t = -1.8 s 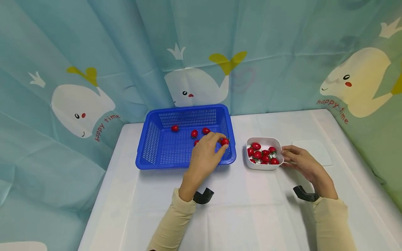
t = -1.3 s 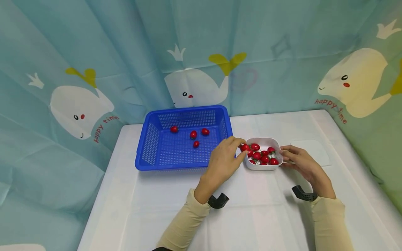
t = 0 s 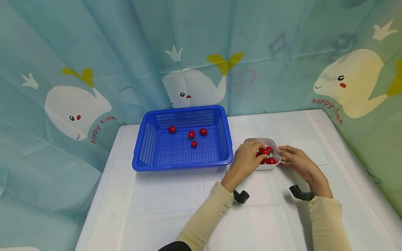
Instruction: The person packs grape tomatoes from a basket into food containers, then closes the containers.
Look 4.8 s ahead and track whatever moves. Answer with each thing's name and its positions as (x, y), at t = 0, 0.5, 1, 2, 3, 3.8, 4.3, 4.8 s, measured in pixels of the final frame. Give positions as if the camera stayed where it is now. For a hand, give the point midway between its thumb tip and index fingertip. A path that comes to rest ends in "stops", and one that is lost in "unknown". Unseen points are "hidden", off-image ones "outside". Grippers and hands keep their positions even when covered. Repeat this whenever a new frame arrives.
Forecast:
left hand: (266, 152) (267, 153) (267, 151) (270, 165) (231, 161) (194, 133) (177, 128) (170, 129)

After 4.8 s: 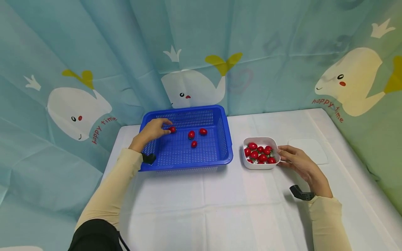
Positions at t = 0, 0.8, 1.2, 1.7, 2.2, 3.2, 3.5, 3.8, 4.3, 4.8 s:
red grape tomato: (172, 130) (173, 132) (173, 132) (173, 128) (177, 126) (198, 134) (207, 135) (219, 137) (237, 138) (262, 150)
left hand: (170, 129) (172, 132) (172, 134) (173, 130) (178, 129) (198, 135) (208, 137) (220, 139) (239, 139) (262, 150)

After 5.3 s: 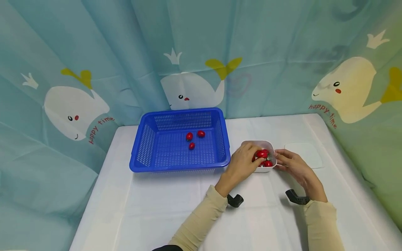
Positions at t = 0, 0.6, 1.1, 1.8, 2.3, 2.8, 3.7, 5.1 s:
left hand: (263, 155) (260, 157) (257, 157) (254, 157) (260, 156) (249, 153) (218, 141) (203, 133)

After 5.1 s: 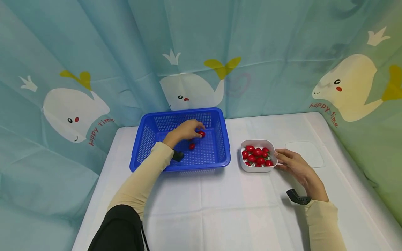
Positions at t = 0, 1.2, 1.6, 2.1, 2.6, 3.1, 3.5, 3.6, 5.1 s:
red grape tomato: (201, 134) (200, 129) (203, 126) (209, 126) (220, 134) (240, 145) (255, 149) (256, 151) (259, 150)
left hand: (203, 133) (201, 130) (205, 128) (212, 129) (224, 137) (244, 147) (257, 151) (259, 152) (261, 159)

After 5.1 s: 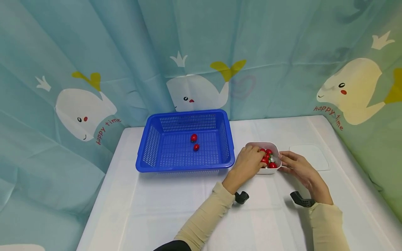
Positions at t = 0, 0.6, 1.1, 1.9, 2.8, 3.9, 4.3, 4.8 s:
red grape tomato: (196, 147) (196, 147) (196, 147) hidden hidden (201, 146) (208, 140) (212, 138)
left hand: (265, 161) (267, 161) (258, 155) (220, 142) (201, 147) (202, 146) (209, 141) (212, 138)

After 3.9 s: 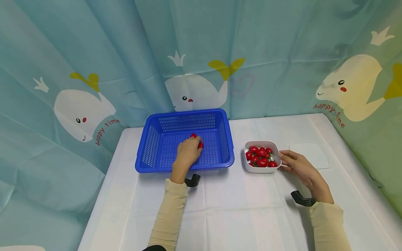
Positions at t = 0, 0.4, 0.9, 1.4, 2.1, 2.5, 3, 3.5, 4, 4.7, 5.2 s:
red grape tomato: (200, 146) (207, 140) (211, 138) (223, 141) (253, 156) (261, 156) (268, 156) (269, 157) stops
left hand: (202, 146) (208, 141) (212, 138) (223, 141) (256, 157) (263, 156) (270, 156) (272, 158) (273, 158) (271, 158) (272, 162)

